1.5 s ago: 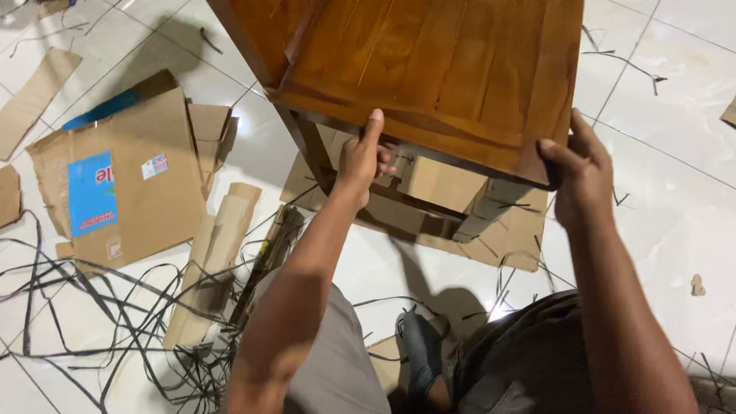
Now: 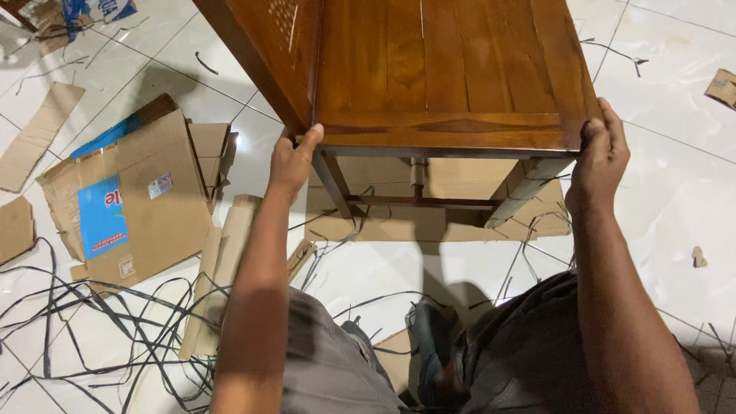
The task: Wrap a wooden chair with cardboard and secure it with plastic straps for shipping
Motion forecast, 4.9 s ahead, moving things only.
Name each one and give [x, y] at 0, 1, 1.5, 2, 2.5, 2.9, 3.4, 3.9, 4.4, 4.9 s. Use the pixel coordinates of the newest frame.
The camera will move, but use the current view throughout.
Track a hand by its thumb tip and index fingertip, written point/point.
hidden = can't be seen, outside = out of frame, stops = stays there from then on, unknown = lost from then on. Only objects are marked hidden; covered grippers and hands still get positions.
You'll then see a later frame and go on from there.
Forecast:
wooden chair: [420, 69] [400, 82] [405, 83] stops
narrow folded cardboard strip: [297, 260] [297, 260] [297, 260] [297, 260] [297, 260] [297, 260] [297, 260] [297, 260] [297, 260] [214, 269]
left hand: [317, 131]/[310, 131] [316, 159]/[305, 167] [315, 150]/[305, 158] [317, 152]/[309, 157] [364, 268]/[350, 250] [361, 284]/[355, 274] [365, 291]/[365, 288] [339, 303]/[341, 307] [323, 309]/[324, 313] [311, 280]/[302, 267]
right hand: [595, 127]/[596, 101] [563, 86]/[549, 61] [582, 89]/[561, 98] [542, 158]/[541, 151] [414, 251]/[415, 253] [408, 259]/[406, 262] [381, 284]/[386, 279] [366, 305]/[366, 295] stops

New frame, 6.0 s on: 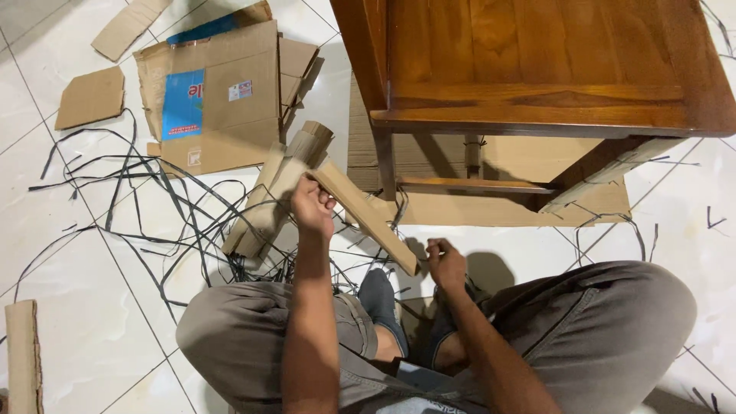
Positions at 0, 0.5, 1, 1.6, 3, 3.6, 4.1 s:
narrow folded cardboard strip: [365, 215] [433, 233] [524, 213] [503, 192] [479, 196] [485, 187] [485, 187]
left hand: [315, 182]/[313, 177] [411, 187]/[411, 179] [458, 238]/[454, 227] [458, 212]/[457, 192] [447, 209]/[449, 196] [419, 213]/[427, 207] [366, 245]/[370, 245]
right hand: [434, 247]/[428, 250] [417, 249]/[423, 232] [494, 214]/[492, 220] [491, 197]/[492, 212] [494, 213]/[498, 198] [483, 214]/[491, 201] [425, 254]/[420, 246]

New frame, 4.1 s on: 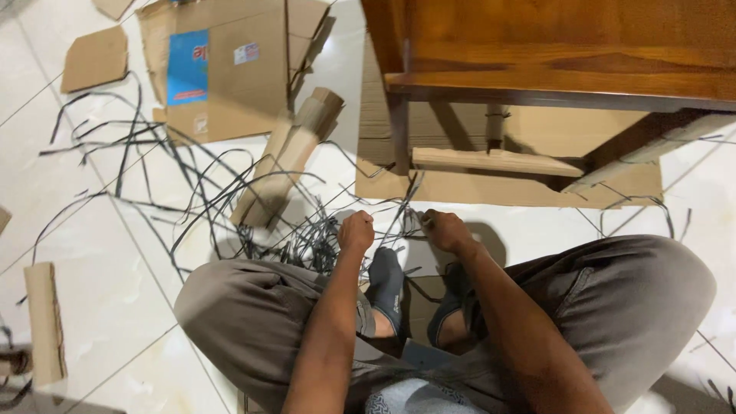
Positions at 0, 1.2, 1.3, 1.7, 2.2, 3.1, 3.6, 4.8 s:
short black plastic strap: hidden hidden hidden [320, 222] [294, 201] [382, 202] [393, 230] [466, 203]
left hand: [369, 221]/[373, 220] [323, 228]/[315, 221] [328, 229]/[311, 212] [320, 232]/[317, 231] [301, 203]/[301, 208] [372, 209]/[371, 203] [372, 213]/[370, 210] [432, 193]/[436, 197]
right hand: [429, 229]/[424, 221] [403, 239]/[402, 233] [413, 241]/[411, 234] [420, 241]/[418, 233] [416, 238]/[414, 232] [398, 205]/[394, 203] [408, 244]/[413, 246] [489, 207]/[490, 220]

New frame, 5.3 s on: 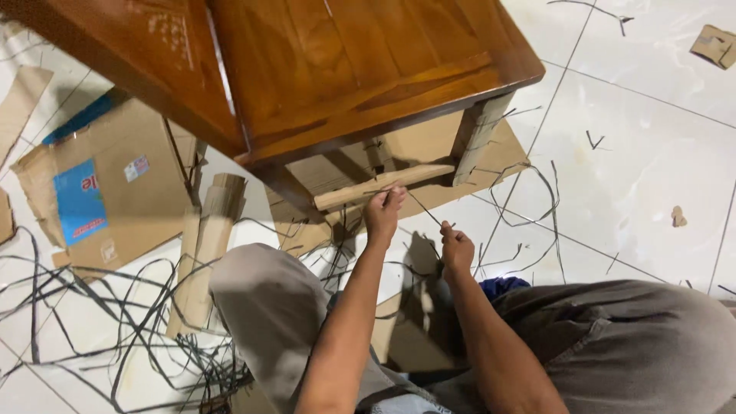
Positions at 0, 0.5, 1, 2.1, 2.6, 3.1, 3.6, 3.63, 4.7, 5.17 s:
narrow folded cardboard strip: [384, 184] [384, 187] [386, 193] [385, 199] [386, 195] [386, 195] [387, 196] [388, 196] [386, 199] [379, 200]
short black plastic strap: [424, 208] [453, 217] [431, 195] [432, 192] [435, 188] [436, 186] [436, 187] [436, 188] [437, 196] [432, 194]
left hand: [396, 191]/[400, 188] [419, 189]/[425, 170] [419, 184]/[414, 174] [432, 177]/[423, 183] [434, 183]/[434, 180] [432, 189]/[437, 184] [437, 196]/[435, 182] [437, 196]/[435, 182] [426, 183]/[430, 178] [430, 181]/[429, 181]
right hand: [444, 223]/[444, 235] [467, 242]/[461, 255] [447, 195]/[439, 197] [440, 185]/[443, 191] [439, 195]/[436, 204] [434, 190]/[439, 197] [443, 185]/[437, 200] [444, 185]/[437, 200] [443, 203]/[438, 208] [433, 199]/[429, 199]

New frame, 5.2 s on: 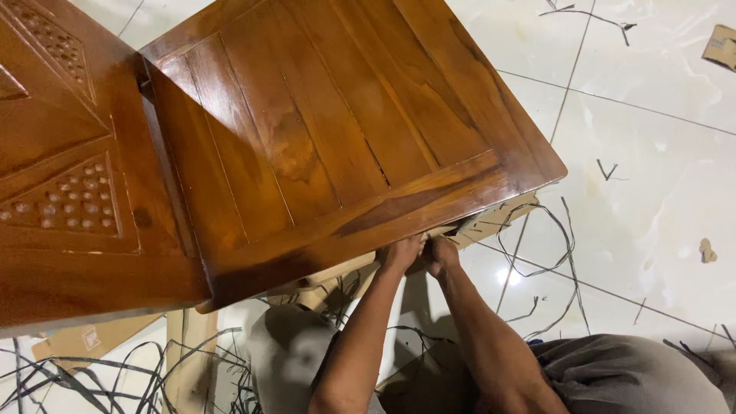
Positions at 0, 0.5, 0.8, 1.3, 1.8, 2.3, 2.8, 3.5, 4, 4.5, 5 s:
right hand: [427, 234]/[423, 234] [427, 237]/[425, 239] [425, 241]/[419, 235] [440, 233]/[437, 235] [423, 220]/[429, 222] [416, 219]/[422, 218] [420, 223]/[427, 220] [424, 231]/[429, 227] [431, 226]/[432, 232] [428, 241]/[428, 243] [438, 239]/[434, 244]

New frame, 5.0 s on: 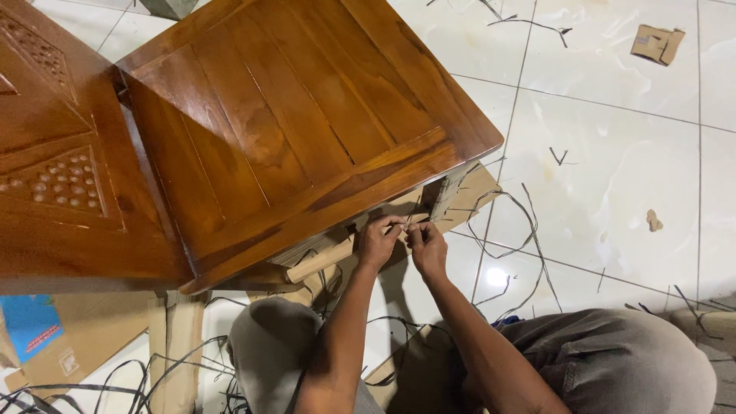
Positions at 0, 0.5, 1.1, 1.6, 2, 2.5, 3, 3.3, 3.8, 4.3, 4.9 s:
left hand: [400, 228]/[403, 223] [403, 226]/[406, 220] [403, 227]/[400, 225] [386, 218]/[386, 220] [385, 220]/[380, 221] [384, 215]/[382, 217] [382, 215]/[373, 209] [386, 210]/[384, 211] [393, 216]/[394, 224] [389, 220]/[392, 224] [397, 221]/[402, 217]

